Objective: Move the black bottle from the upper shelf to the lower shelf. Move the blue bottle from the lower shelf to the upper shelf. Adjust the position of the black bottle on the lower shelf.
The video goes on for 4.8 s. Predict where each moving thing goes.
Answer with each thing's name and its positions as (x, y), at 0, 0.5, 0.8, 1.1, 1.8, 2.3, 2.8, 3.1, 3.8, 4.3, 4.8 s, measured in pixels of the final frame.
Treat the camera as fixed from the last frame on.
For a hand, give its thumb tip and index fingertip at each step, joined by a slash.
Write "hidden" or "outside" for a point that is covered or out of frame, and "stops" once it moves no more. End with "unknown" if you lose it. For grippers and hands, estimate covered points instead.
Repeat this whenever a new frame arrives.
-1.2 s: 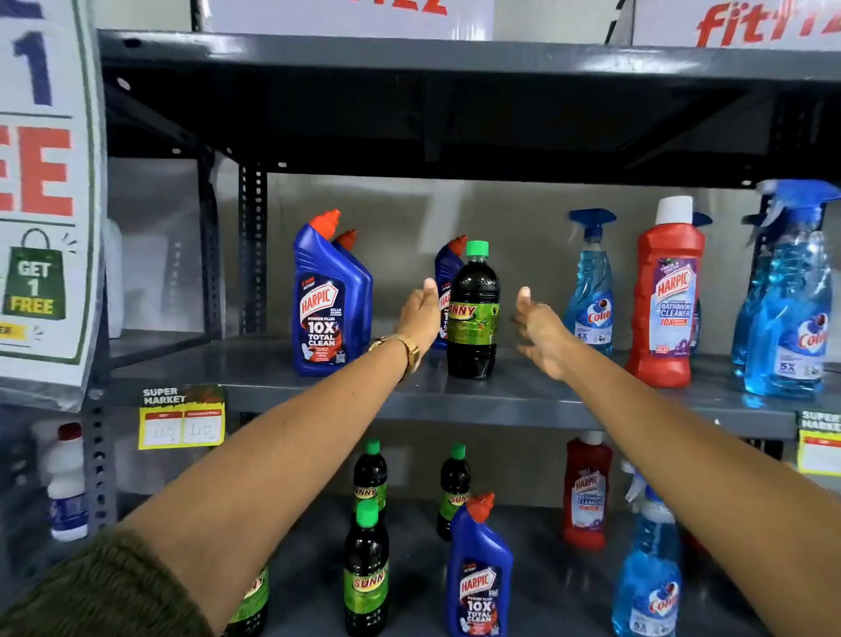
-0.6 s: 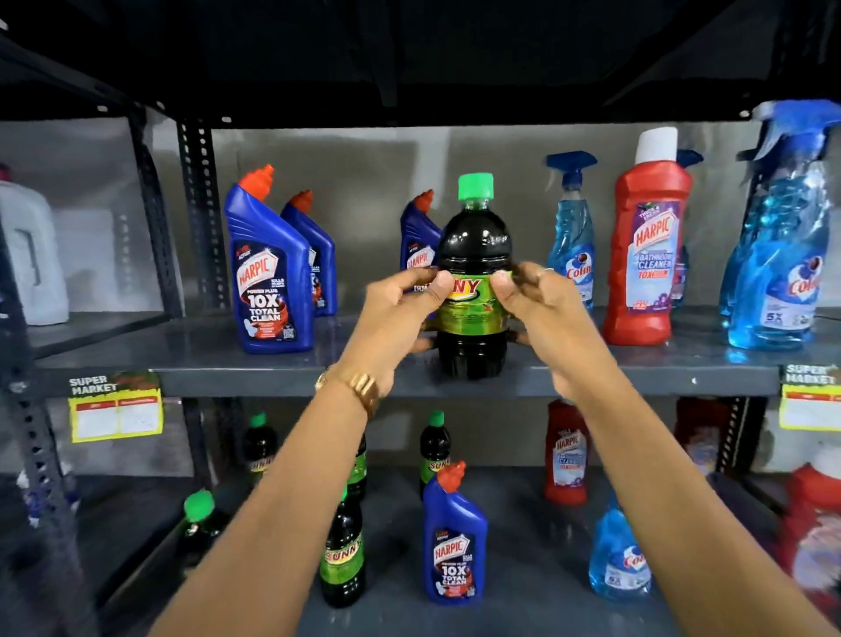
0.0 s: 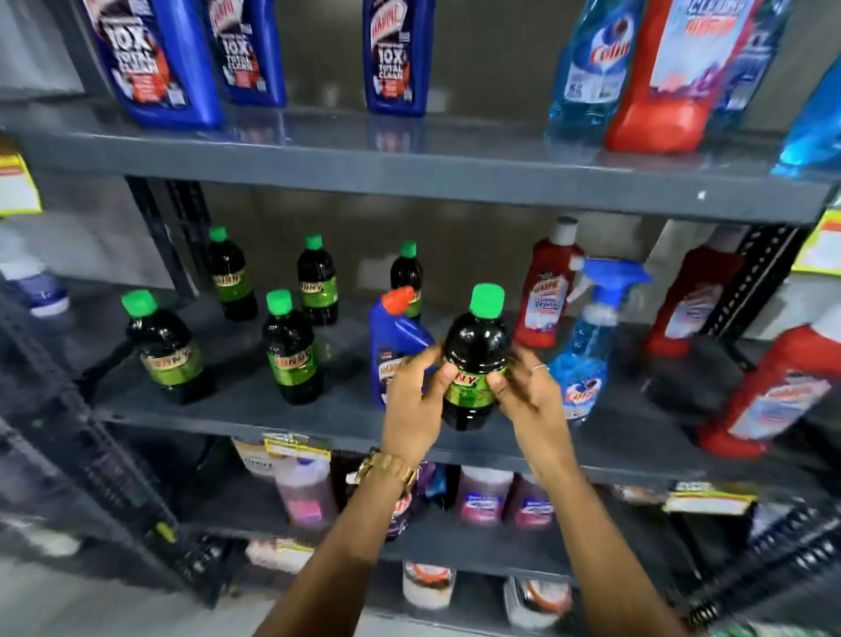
black bottle with green cap: (474, 361) (469, 369) (461, 364) (461, 364) (461, 364) (461, 364) (461, 364) (461, 364) (468, 365) (395, 360) (394, 361)
blue Harpic bottle with orange cap: (396, 349) (396, 349) (396, 349) (398, 354) (388, 57) outside (380, 2) outside (377, 28) stops
left hand: (449, 367)/(448, 350) (453, 389)/(447, 359) (365, 373)/(347, 355) (393, 380)/(374, 363) (330, 177)/(316, 79) (345, 38)/outside (346, 42)/(339, 2) (343, 38)/outside (449, 362)/(455, 355) (375, 366)/(387, 361) (441, 370)/(415, 329)
right hand: (490, 378)/(496, 345) (479, 383)/(487, 358) (427, 418)/(425, 402) (406, 391)/(424, 378) (406, 175)/(427, 136) (393, 50)/(419, 37) (393, 49)/(419, 43) (393, 32)/(453, 1) (478, 374)/(487, 359) (406, 381)/(407, 364) (544, 380)/(555, 366)

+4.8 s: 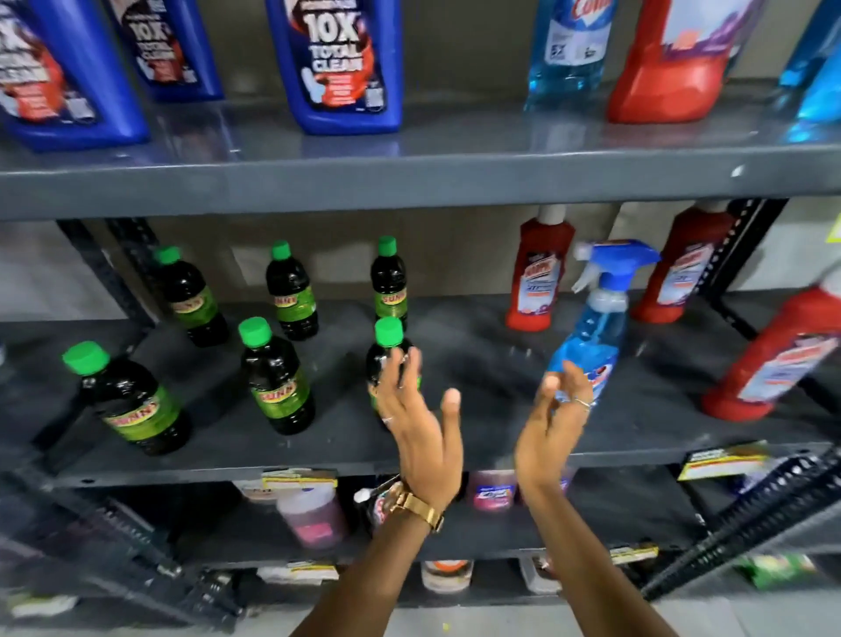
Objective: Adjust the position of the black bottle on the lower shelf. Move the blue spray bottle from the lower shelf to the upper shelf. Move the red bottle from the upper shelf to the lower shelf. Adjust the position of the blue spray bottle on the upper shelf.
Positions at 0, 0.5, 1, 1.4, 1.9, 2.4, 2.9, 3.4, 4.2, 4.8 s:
blue Colin spray bottle: (595, 331) (582, 350) (703, 194) outside outside outside outside outside outside outside
red Harpic bottle with white cap: (683, 42) (683, 42) (683, 42) (683, 42) (683, 42) outside outside (599, 349) (624, 364) (655, 372)
left hand: (447, 388)/(412, 347) (567, 392)/(557, 368) (693, 338)/(704, 283) outside outside outside outside (592, 385)/(588, 365) (622, 353)/(603, 311) (550, 32)/outside
right hand: (554, 378)/(562, 361) (591, 396)/(592, 380) (768, 346)/(763, 296) outside (586, 7)/(587, 4) outside outside (611, 383)/(614, 368) (655, 351)/(656, 316) (561, 8)/outside

